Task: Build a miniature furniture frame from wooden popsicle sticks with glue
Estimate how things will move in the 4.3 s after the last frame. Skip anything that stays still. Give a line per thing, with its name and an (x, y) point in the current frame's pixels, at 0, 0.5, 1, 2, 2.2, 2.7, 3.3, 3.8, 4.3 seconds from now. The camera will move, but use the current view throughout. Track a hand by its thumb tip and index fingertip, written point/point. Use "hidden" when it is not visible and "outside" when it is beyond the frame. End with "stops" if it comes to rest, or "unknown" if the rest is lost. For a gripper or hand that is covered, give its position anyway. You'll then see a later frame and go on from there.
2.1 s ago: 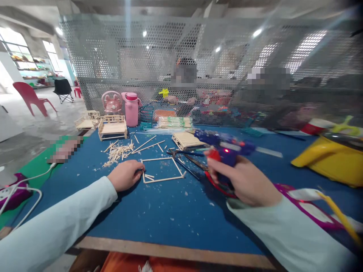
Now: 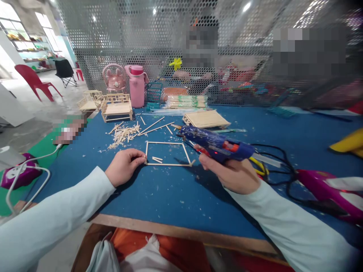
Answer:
blue hot glue gun: (216, 145) (173, 164) (172, 163) (183, 155) (191, 149) (224, 132) (226, 110) (204, 121) (209, 122)
left hand: (146, 158)/(146, 162) (143, 151)/(143, 155) (143, 152)/(144, 154) (146, 155)/(147, 157) (147, 157)/(148, 160) (147, 158)/(148, 161) stops
right hand: (198, 156)/(193, 156) (173, 173)/(170, 174) (173, 172)/(181, 184) (183, 163)/(182, 170) (186, 160)/(185, 167) (212, 138)/(207, 143) (223, 119)/(231, 107) (209, 124)/(208, 113) (150, 161)/(142, 156)

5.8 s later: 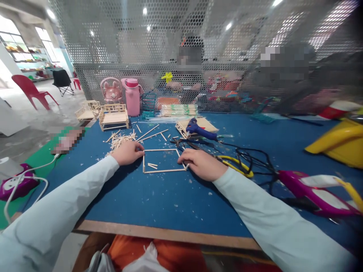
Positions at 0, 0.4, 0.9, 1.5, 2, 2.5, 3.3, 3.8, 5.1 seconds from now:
rectangular wooden stick frame: (163, 161) (162, 161) (162, 161) (163, 164) (158, 172) (160, 170) (158, 176) (160, 172) (163, 172)
short wooden stick: (143, 168) (143, 168) (143, 168) (146, 176) (161, 194) (164, 189) (167, 196) (171, 193) (185, 165)
left hand: (143, 152)/(143, 153) (139, 150)/(141, 147) (139, 153)/(143, 147) (151, 154)/(150, 155) (142, 166)/(146, 157) (142, 155)/(146, 153) (144, 169)/(146, 169) (148, 162)/(150, 163) (145, 177)/(145, 177)
right hand: (187, 161)/(178, 165) (190, 160)/(182, 165) (189, 161)/(183, 161) (201, 144)/(199, 139) (199, 143)/(200, 132) (198, 144)/(199, 133) (198, 144)/(198, 133) (192, 179)/(189, 180) (182, 201)/(186, 199)

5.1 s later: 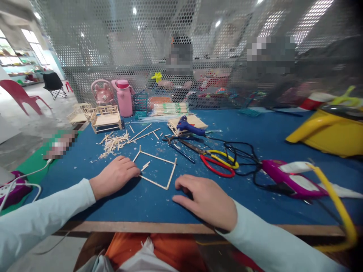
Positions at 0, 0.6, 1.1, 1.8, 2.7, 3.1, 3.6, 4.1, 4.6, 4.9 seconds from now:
blue hot glue gun: (188, 127) (188, 127) (188, 127) (188, 127) (188, 127) (188, 127) (188, 127) (190, 119) (153, 154) (150, 158)
rectangular wooden stick frame: (154, 169) (153, 162) stops
short wooden stick: (175, 161) (169, 147) stops
short wooden stick: (146, 164) (146, 164) (146, 164) (150, 163) (132, 147) (127, 142) (128, 143) (136, 157) (132, 147) (132, 147)
left hand: (139, 175)/(139, 175) (145, 176)/(145, 177) (132, 143)/(131, 144) (138, 169)/(137, 167) (135, 144)/(134, 147) (131, 144)/(130, 146) (131, 143)/(129, 147) (140, 161)/(140, 164) (133, 149)/(133, 151) (134, 149)/(134, 151)
right hand: (174, 195)/(178, 193) (174, 170)/(177, 174) (165, 159)/(160, 162) (153, 162)/(156, 164) (197, 124)/(194, 123) (216, 118)/(216, 121) (196, 128)/(196, 114) (189, 124)/(192, 115) (174, 155)/(169, 157) (165, 158)/(167, 165)

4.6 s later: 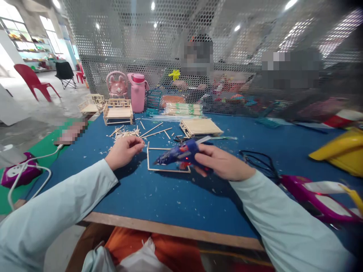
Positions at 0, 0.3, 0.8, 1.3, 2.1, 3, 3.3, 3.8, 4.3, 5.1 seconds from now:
blue hot glue gun: (181, 153) (174, 157) (173, 158) (173, 157) (204, 122) (198, 125) stops
short wooden stick: (145, 144) (146, 143) (146, 143) (147, 144) (149, 163) stops
left hand: (145, 145)/(144, 148) (146, 146)/(145, 147) (146, 147)/(145, 149) (148, 149)/(147, 149) (150, 162)/(149, 162) (149, 164)/(151, 166) stops
right hand: (192, 157)/(184, 159) (181, 159)/(180, 166) (180, 159)/(181, 167) (179, 159)/(181, 168) (202, 128)/(205, 119) (198, 132)/(201, 121) (209, 132)/(212, 115) (202, 132)/(200, 127) (158, 165)/(148, 162) (159, 167)/(147, 162)

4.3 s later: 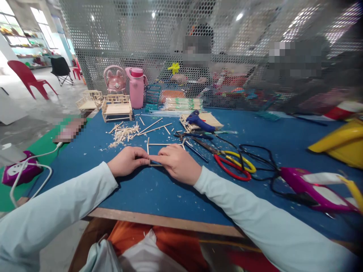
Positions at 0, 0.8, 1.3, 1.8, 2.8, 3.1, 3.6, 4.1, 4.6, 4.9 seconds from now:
left hand: (150, 162)/(150, 164) (149, 163)/(151, 163) (150, 162)/(149, 163) (148, 161)/(150, 160) (135, 155)/(153, 149) (137, 158)/(153, 155) (134, 161)/(150, 156) stops
right hand: (159, 160)/(149, 158) (160, 162)/(148, 158) (159, 164)/(146, 161) (160, 164)/(147, 159) (179, 166)/(179, 166) (177, 164)/(177, 166) (175, 165)/(175, 167) (158, 157)/(150, 153) (146, 161)/(145, 161) (146, 160)/(144, 160)

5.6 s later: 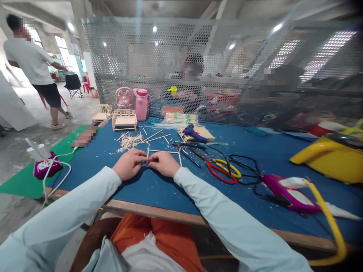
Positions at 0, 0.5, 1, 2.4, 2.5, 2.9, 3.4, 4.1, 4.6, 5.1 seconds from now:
left hand: (138, 162)/(151, 161) (138, 162)/(151, 160) (135, 159)/(146, 155) (137, 166)/(150, 151) (137, 166)/(150, 151) (139, 163)/(149, 156) (147, 161)/(149, 161) (146, 161)/(148, 161) (146, 161)/(148, 161) (135, 159)/(143, 154)
right hand: (147, 164)/(147, 165) (147, 165)/(147, 165) (171, 150)/(170, 148) (147, 164)/(147, 165) (147, 164)/(146, 165) (147, 164)/(147, 165) (149, 162)/(149, 163) (154, 168)/(152, 168) stops

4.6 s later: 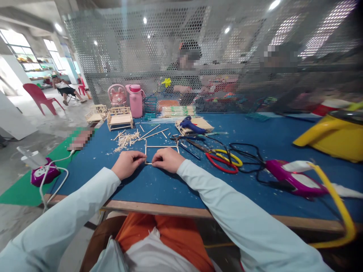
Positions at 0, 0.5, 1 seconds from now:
left hand: (144, 159)/(147, 159) (133, 157)/(141, 151) (131, 158)/(139, 156)
right hand: (153, 165)/(152, 165) (154, 164)/(152, 165) (157, 157)/(154, 156)

